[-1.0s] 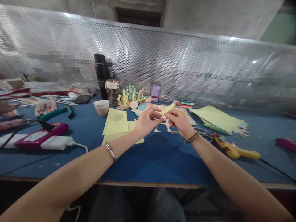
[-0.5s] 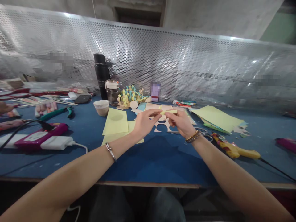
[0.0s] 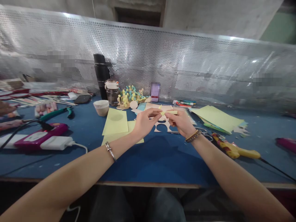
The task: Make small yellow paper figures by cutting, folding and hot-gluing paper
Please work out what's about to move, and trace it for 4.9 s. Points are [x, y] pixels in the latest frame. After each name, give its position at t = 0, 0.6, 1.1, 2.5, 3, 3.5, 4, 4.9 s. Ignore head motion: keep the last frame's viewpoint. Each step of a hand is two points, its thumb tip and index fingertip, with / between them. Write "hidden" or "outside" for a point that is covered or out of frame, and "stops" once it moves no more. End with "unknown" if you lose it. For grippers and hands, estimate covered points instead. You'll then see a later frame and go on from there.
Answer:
small folded yellow paper strip: [166, 112] [166, 113] [166, 113] [163, 113] [160, 111] [160, 113] [160, 114] [164, 112]
right hand: [165, 114]/[168, 119] [165, 114]/[165, 115] [164, 114]/[163, 115] [163, 117]/[162, 117] [162, 117]/[158, 114] [163, 117]/[157, 115] [167, 114]/[164, 111] [164, 113]/[164, 118]

